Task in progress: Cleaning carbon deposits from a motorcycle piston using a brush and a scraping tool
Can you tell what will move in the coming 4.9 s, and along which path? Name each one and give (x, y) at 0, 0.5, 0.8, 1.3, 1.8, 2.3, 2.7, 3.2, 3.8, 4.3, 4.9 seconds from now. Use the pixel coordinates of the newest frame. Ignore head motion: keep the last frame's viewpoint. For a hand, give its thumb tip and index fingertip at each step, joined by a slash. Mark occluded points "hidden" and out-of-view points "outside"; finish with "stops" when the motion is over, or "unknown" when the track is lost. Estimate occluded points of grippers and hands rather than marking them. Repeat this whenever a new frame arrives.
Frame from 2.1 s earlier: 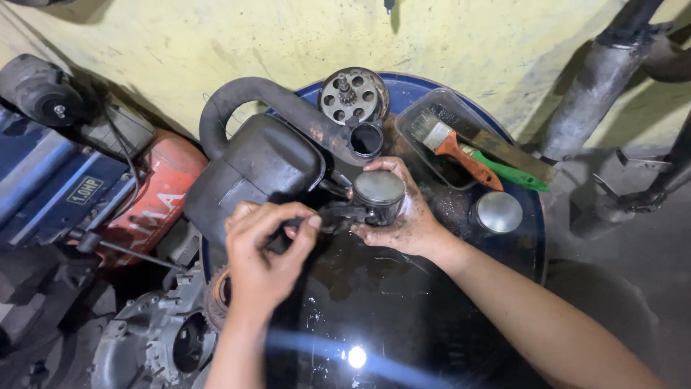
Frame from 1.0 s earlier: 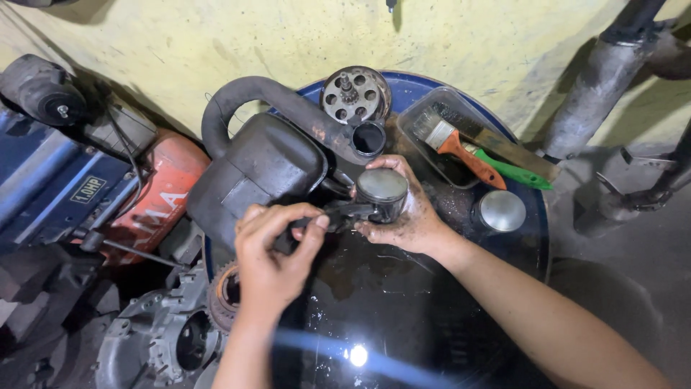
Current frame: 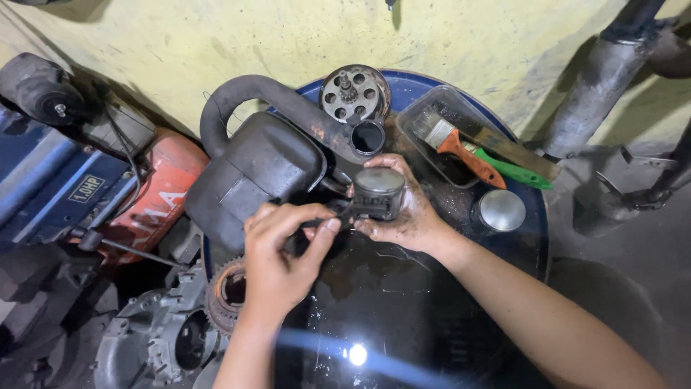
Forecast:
small black scrubbing brush: (336, 217) (311, 206) (333, 210) (312, 209) (339, 217) (350, 218) (350, 218) (351, 219) (312, 210) (329, 212) (328, 210)
left hand: (334, 222)/(333, 215) (309, 210)/(307, 203) (329, 213)/(332, 209) (310, 210)/(309, 206) (337, 220)/(337, 215) (347, 229)/(350, 222) (349, 226)/(349, 221) (348, 228)/(348, 220) (309, 214)/(303, 215) (324, 215)/(325, 227) (325, 212)/(319, 227)
right hand: (355, 231)/(363, 167) (355, 226)/(371, 174) (347, 227)/(363, 176) (351, 227)/(367, 177) (352, 228)/(366, 179) (355, 228)/(369, 176) (352, 233)/(364, 180) (355, 229)/(368, 178) (353, 223)/(368, 174) (355, 223)/(371, 174) (358, 218)/(377, 172)

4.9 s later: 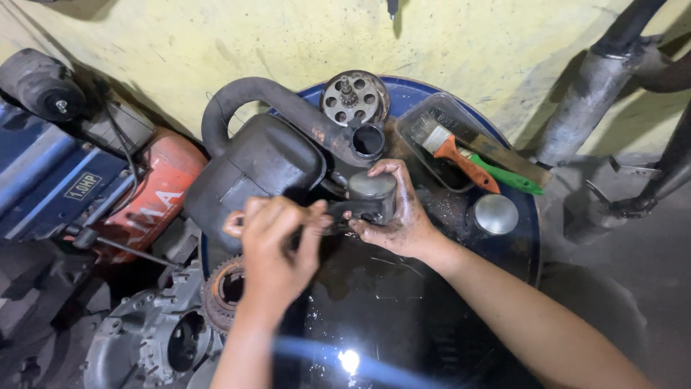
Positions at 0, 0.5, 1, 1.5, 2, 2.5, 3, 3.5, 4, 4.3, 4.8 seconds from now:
small black scrubbing brush: (329, 210) (312, 209) (338, 219) (346, 213) (334, 211) (326, 209) (337, 216) (321, 210) (307, 208) (337, 210) (322, 207)
left hand: (326, 211)/(320, 226) (309, 211)/(305, 222) (338, 222)/(328, 235) (350, 223)/(337, 235) (337, 217)/(328, 225) (329, 212)/(324, 217) (336, 221)/(330, 220) (320, 214)/(317, 213) (303, 210)/(300, 211) (338, 217)/(335, 219) (321, 212)/(318, 212)
right hand: (357, 219)/(376, 174) (347, 221)/(370, 179) (348, 221)/(369, 175) (348, 223)/(373, 176) (354, 223)/(371, 174) (353, 231)/(370, 181) (350, 233)/(364, 186) (348, 230)/(365, 182) (341, 235)/(355, 185) (350, 228)/(365, 175) (357, 234)/(362, 179)

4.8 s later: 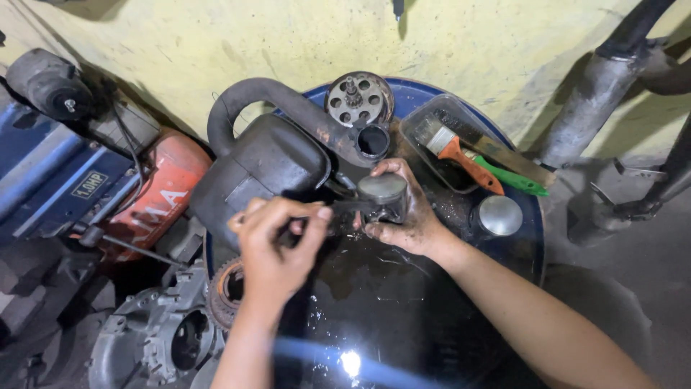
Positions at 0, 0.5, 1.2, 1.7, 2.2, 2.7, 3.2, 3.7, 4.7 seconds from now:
metal motorcycle piston: (382, 198) (382, 199) (376, 198) (372, 200) (367, 201) (367, 198) (364, 198) (364, 198) (373, 197)
small black scrubbing brush: (327, 209) (325, 211) (347, 212) (418, 179) hidden hidden hidden (472, 205) (472, 205)
orange-handled paintbrush: (461, 156) (461, 156) (461, 156) (461, 156) (461, 156) (461, 156) (469, 146) (458, 138) (303, 175)
left hand: (326, 214)/(324, 214) (322, 211)/(318, 214) (344, 219)/(343, 217) (407, 213)/(419, 185) (479, 175)/(485, 199) (495, 169)/(510, 164) (496, 187)/(492, 199) (499, 156)/(494, 168) (231, 175)/(222, 181)
right hand: (361, 236)/(367, 181) (368, 227)/(371, 171) (355, 227)/(368, 174) (349, 230)/(365, 175) (349, 228)/(361, 175) (346, 224)/(360, 173) (350, 217)/(368, 169) (347, 219)/(364, 171) (353, 223)/(366, 183)

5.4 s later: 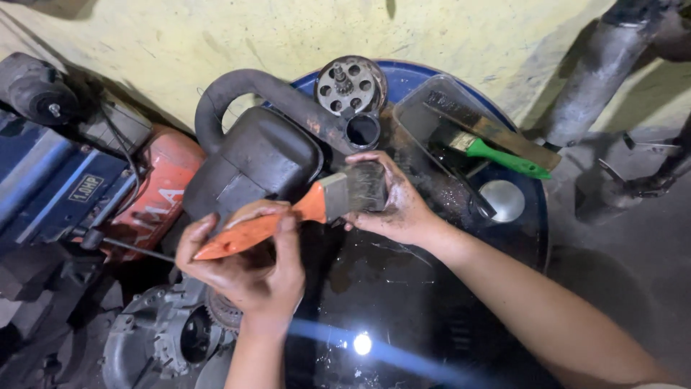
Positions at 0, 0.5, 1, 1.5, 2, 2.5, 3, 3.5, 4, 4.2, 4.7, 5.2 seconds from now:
metal motorcycle piston: (367, 188) (369, 186) (364, 188) (365, 189) (365, 195) (358, 203) (357, 199) (364, 194) (364, 194) (357, 200) (356, 194) (354, 191)
orange-handled paintbrush: (300, 210) (276, 208) (254, 206) (259, 207) (250, 209) (243, 208) (265, 213) (259, 214) (245, 209) (268, 211) (276, 207) (267, 207)
left hand: (284, 213)/(219, 226) (247, 211)/(198, 226) (228, 208)/(172, 211) (226, 214)/(191, 218) (212, 217)/(174, 213) (188, 219)/(157, 207) (227, 221)/(197, 215) (226, 217)/(198, 213) (199, 216)/(177, 205) (220, 223)/(196, 214) (237, 206)/(212, 208) (231, 210)/(206, 218)
right hand: (344, 218)/(349, 165) (346, 215)/(353, 163) (347, 227)/(351, 163) (352, 228)/(348, 164) (366, 202)/(353, 159) (371, 222)/(337, 163) (372, 214)/(340, 159) (367, 204)/(346, 155) (354, 242)/(345, 165) (345, 242)/(339, 170) (349, 223)/(345, 163) (346, 217)/(348, 150)

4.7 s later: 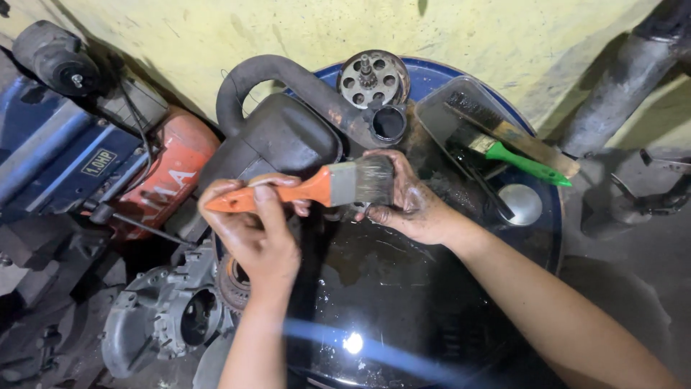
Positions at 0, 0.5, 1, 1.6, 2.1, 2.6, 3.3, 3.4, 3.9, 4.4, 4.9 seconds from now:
orange-handled paintbrush: (304, 190) (296, 189) (276, 194) (283, 193) (276, 187) (270, 184) (263, 185) (264, 186) (263, 183) (272, 184) (282, 192)
left hand: (265, 187)/(240, 188) (259, 190)/(235, 197) (234, 188)/(208, 197) (236, 196)/(212, 201) (225, 186)/(204, 185) (214, 187)/(194, 184) (211, 189)/(186, 184) (209, 196)/(184, 189) (213, 189)/(190, 186) (220, 194)/(195, 187) (227, 201)/(203, 194)
right hand: (367, 215)/(366, 155) (363, 209)/(369, 144) (348, 227)/(354, 163) (349, 216)/(359, 153) (362, 216)/(362, 167) (372, 210)/(362, 173) (374, 186)/(359, 149) (374, 180)/(359, 144) (379, 187)/(359, 150) (365, 223)/(371, 159) (363, 217)/(373, 158)

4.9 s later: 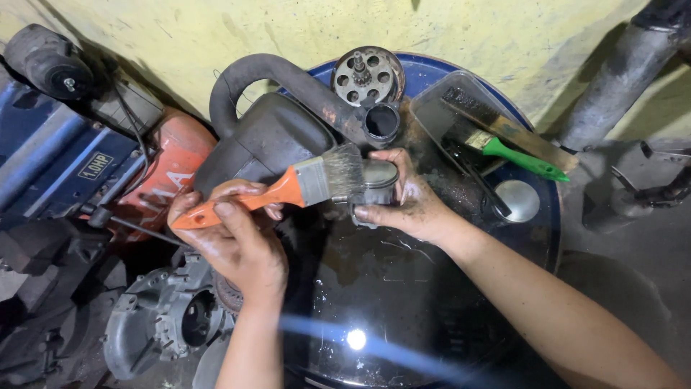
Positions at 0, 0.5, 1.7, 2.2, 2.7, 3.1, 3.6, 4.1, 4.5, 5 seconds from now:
metal motorcycle piston: (374, 188) (381, 194) (388, 192) (381, 186) (378, 187) (380, 194) (382, 192) (383, 192) (385, 190) (381, 185)
orange-handled paintbrush: (274, 193) (271, 191) (274, 193) (285, 194) (293, 195) (261, 189) (263, 190) (263, 189) (264, 188) (278, 190)
left hand: (219, 204)/(194, 197) (214, 205)/(191, 198) (216, 207)/(190, 197) (229, 207)/(207, 198) (243, 207)/(221, 206) (207, 206)/(192, 208) (208, 207)/(193, 208) (210, 207)/(195, 207) (211, 206)/(196, 208) (231, 201)/(212, 199)
right hand: (359, 216)/(369, 156) (382, 190)/(369, 159) (372, 204)/(373, 161) (357, 210)/(380, 143) (354, 208)/(383, 158) (379, 190)/(380, 170) (390, 195)/(383, 170) (391, 194)/(385, 170) (375, 197)/(385, 169) (357, 206)/(379, 160)

